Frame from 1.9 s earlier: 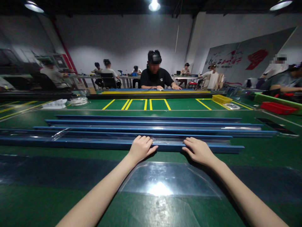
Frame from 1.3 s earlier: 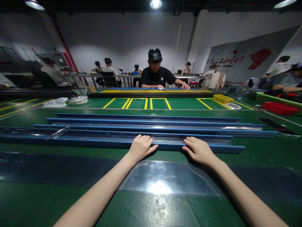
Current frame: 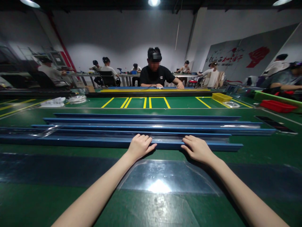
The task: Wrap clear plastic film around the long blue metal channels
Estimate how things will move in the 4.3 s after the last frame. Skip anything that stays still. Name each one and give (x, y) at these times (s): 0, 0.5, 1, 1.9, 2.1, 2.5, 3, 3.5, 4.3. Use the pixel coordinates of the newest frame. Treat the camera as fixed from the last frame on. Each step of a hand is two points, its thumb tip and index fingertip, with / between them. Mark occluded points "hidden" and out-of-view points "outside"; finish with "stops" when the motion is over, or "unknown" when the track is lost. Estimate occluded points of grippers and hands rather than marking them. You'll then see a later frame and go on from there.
long blue metal channel: (117, 142) (115, 141) (115, 141) (117, 141) (120, 141) (128, 141) (131, 140) stops
left hand: (156, 144)/(149, 144) (156, 144)/(150, 142) (156, 144)/(149, 143) (155, 144)/(152, 140) (155, 144)/(152, 140) (154, 143)/(152, 139) (156, 143)/(152, 139) (156, 143)/(152, 139) (156, 143)/(148, 144)
right hand: (182, 145)/(184, 147) (182, 145)/(185, 147) (182, 146)/(184, 147) (176, 143)/(179, 145) (178, 143)/(181, 145) (189, 143)/(191, 145) (185, 144)/(188, 143) (176, 143)/(178, 144) (176, 143)/(178, 144)

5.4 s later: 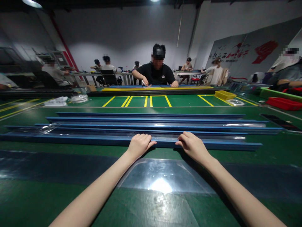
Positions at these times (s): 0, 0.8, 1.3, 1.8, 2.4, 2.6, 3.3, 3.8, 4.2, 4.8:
long blue metal channel: (132, 140) (132, 140) (132, 140) (140, 140) (141, 141) (142, 141) (151, 141) stops
left hand: (156, 142)/(148, 143) (156, 142)/(148, 143) (156, 143)/(149, 142) (156, 143)/(152, 139) (157, 143)/(152, 139) (157, 144)/(152, 139) (156, 143)/(154, 136) (156, 143)/(152, 138) (157, 144)/(152, 139) (157, 143)/(149, 143)
right hand: (176, 142)/(179, 143) (176, 142)/(179, 143) (177, 142)/(179, 142) (188, 141)/(190, 143) (185, 144)/(186, 144) (184, 143)/(186, 145) (196, 143)/(198, 144) (190, 143)/(191, 145) (179, 146)/(183, 144) (179, 147)/(182, 144)

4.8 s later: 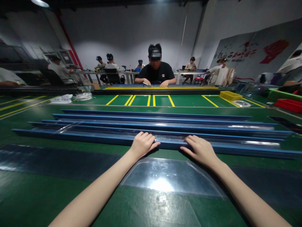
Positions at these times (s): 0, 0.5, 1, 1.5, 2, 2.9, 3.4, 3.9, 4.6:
long blue metal channel: (154, 141) (155, 142) (154, 141) (154, 141) (154, 142) (154, 142) (158, 142) (166, 142) (166, 141)
left hand: (160, 143)/(151, 143) (160, 143)/(151, 143) (159, 143)/(151, 143) (159, 143)/(151, 143) (160, 143)/(152, 142) (160, 143)/(151, 142) (159, 143)/(154, 137) (161, 145)/(155, 138) (161, 144)/(153, 141)
right hand: (182, 148)/(185, 145) (182, 147)/(185, 145) (182, 147)/(185, 145) (182, 148)/(186, 145) (182, 147)/(183, 144) (183, 146)/(185, 145) (187, 144)/(191, 146) (204, 145)/(206, 146) (182, 145)/(184, 146)

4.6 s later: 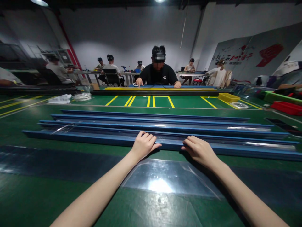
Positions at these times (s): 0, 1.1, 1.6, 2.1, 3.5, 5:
long blue metal channel: (166, 143) (177, 144) (177, 144) (178, 143) (179, 143) (181, 144)
right hand: (183, 147)/(185, 147) (196, 146)/(202, 148) (188, 148)/(190, 146) (189, 148)/(189, 146) (188, 148)/(189, 146) (187, 145)/(187, 147)

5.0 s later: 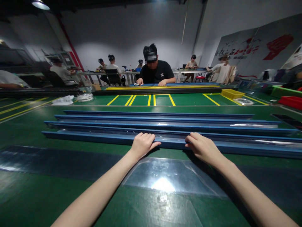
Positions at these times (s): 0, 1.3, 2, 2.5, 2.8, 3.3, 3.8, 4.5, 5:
long blue metal channel: (182, 142) (195, 142) stops

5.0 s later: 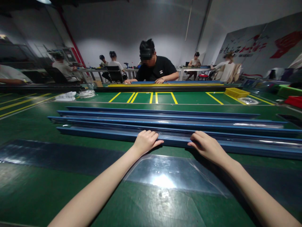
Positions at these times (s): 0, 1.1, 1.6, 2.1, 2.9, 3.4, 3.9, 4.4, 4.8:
long blue metal channel: (197, 141) (197, 141) (197, 141) (197, 141) (197, 141) (197, 141) (198, 141) (213, 143) (213, 143)
right hand: (190, 143)/(192, 144) (189, 143)/(191, 143) (188, 144)/(192, 146) (188, 144)/(192, 146) (187, 145)/(191, 145) (187, 145)/(191, 144) (188, 143)/(195, 146) (202, 143)/(209, 146) (201, 144)/(208, 146)

